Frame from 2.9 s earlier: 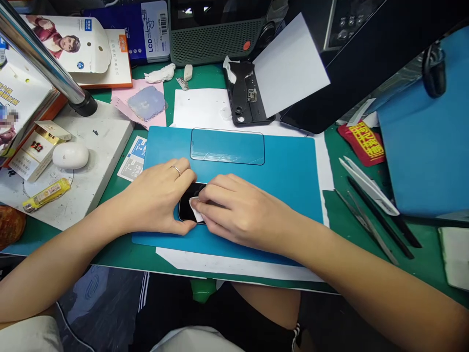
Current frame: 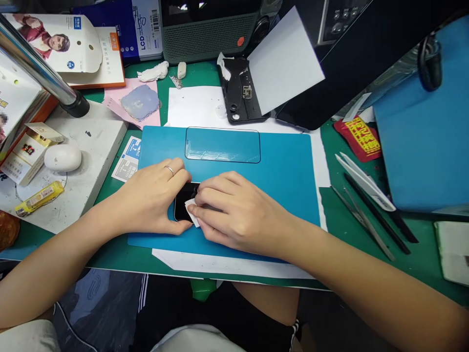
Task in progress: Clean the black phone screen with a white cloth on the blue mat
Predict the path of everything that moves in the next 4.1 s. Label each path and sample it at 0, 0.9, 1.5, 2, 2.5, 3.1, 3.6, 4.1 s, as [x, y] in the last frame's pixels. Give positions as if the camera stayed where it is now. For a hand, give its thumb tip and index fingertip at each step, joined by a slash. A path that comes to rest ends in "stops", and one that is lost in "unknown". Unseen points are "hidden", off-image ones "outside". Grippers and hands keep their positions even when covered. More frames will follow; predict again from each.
small white cloth: [191, 211] [198, 207] [192, 211] [191, 208] [189, 210] [188, 210] [191, 203] [184, 193]
left hand: [187, 212]/[182, 193] [187, 215]/[182, 192] [187, 212]/[183, 192] [187, 214]/[183, 192] [187, 214]/[182, 193] [188, 215]/[183, 193] [187, 215]/[183, 192] [200, 239]/[188, 182]
right hand: [195, 211]/[193, 214] [201, 210]/[198, 209] [195, 213]/[191, 211] [198, 211]/[193, 208] [195, 212]/[192, 210] [198, 212]/[192, 210] [195, 217]/[187, 202] [180, 260]/[182, 186]

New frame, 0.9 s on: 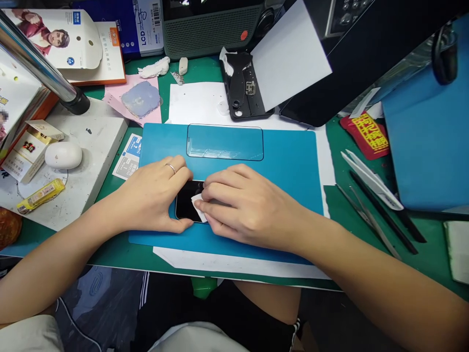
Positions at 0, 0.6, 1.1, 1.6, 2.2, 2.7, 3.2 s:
small white cloth: [199, 206] [192, 210] [191, 207] [189, 210] [188, 210] [192, 202] [184, 192]
left hand: [187, 215]/[182, 191] [188, 211]/[183, 192] [187, 214]/[183, 191] [187, 213]/[182, 192] [188, 214]/[183, 192] [187, 215]/[183, 192] [200, 238]/[189, 182]
right hand: [201, 209]/[199, 208] [195, 212]/[191, 210] [198, 210]/[193, 207] [195, 211]/[192, 209] [198, 212]/[192, 209] [195, 216]/[187, 201] [180, 260]/[182, 185]

